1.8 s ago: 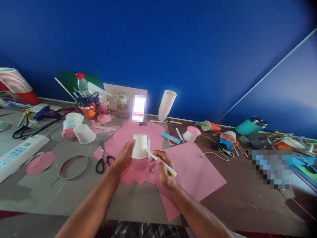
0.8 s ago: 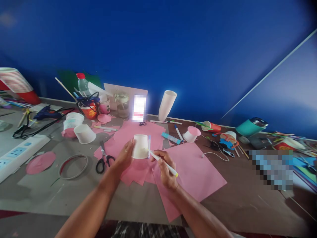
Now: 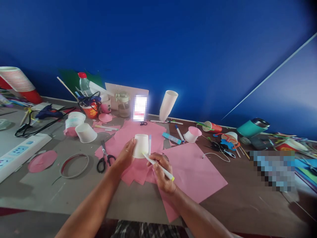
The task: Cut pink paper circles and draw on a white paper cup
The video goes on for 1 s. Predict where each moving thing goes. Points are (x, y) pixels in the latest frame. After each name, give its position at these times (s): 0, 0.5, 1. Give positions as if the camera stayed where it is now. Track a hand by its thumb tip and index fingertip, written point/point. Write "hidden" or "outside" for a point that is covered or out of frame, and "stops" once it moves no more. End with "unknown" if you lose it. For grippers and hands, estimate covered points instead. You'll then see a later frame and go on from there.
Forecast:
white marker with yellow end: (159, 167) (164, 165) (165, 164)
right hand: (156, 164)/(150, 159) (160, 161)/(154, 156) (162, 159)/(155, 155)

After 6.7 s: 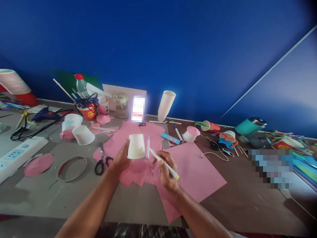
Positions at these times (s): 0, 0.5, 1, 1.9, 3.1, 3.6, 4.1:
white paper cup: (136, 146) (139, 147) (141, 147) (150, 146) (146, 142) (149, 146) (148, 151)
white marker with yellow end: (164, 164) (162, 158) (159, 155) (163, 153) (166, 153) (163, 153) (162, 154)
right hand: (161, 159)/(155, 154) (154, 155)/(156, 145) (151, 158)/(152, 146) (158, 156)/(158, 143) (158, 154)/(162, 141) (156, 154)/(157, 143) (157, 155)/(155, 145)

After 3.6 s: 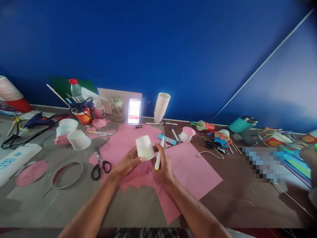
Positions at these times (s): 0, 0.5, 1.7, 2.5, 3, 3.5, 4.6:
white paper cup: (145, 148) (145, 154) (140, 148) (140, 148) (139, 148) stops
white marker with yellow end: (159, 154) (158, 156) (161, 162) (159, 164) stops
left hand: (145, 158)/(151, 146) (140, 153)/(146, 146) (139, 148)/(140, 138) (139, 149)/(140, 139) (138, 148)/(138, 138) (138, 149)/(139, 138) (136, 147)/(136, 136)
right hand: (153, 156)/(153, 145) (153, 157)/(152, 147) (156, 158)/(152, 153) (153, 160)/(150, 157) stops

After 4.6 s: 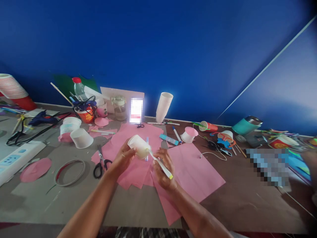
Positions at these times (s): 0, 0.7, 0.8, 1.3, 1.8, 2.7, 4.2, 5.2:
white marker with yellow end: (161, 165) (158, 169) (158, 169) (159, 168) (161, 165) (157, 169) (164, 159) (163, 155)
left hand: (138, 147)/(138, 136) (140, 148)/(140, 137) (140, 149)/(140, 137) (138, 147)/(139, 136) (135, 145)/(135, 135) (141, 149)/(140, 137) (138, 146)/(138, 137) (134, 140)/(139, 142)
right hand: (156, 160)/(153, 158) (153, 165)/(149, 160) (152, 165)/(149, 160) (153, 163)/(150, 160) (155, 161)/(152, 158) (151, 164)/(148, 160) (157, 156)/(156, 148) (154, 155)/(157, 146)

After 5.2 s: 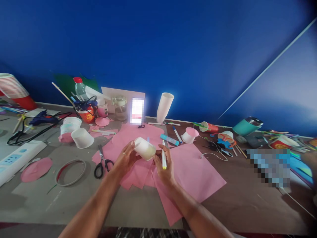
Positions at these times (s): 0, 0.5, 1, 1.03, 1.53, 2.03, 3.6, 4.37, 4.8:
white paper cup: (145, 149) (140, 147) (141, 147) (141, 147) (141, 146) (137, 144) hidden (135, 144) (138, 145)
white marker with yellow end: (164, 155) (157, 172) (154, 169) (154, 169) (153, 168) (154, 166) (151, 169) (154, 167) (151, 169)
left hand: (135, 141)/(140, 142) (132, 141)/(134, 142) (133, 141)/(135, 142) (133, 141)/(135, 142) (133, 141)/(135, 142) (129, 139)/(130, 139) unknown
right hand: (155, 155)/(158, 147) (152, 171)/(145, 160) (149, 166)/(145, 160) (149, 166)/(145, 160) (148, 165)/(144, 159) (150, 164)/(146, 158) (146, 168)/(143, 161) (149, 166)/(145, 161) (146, 169)/(142, 163)

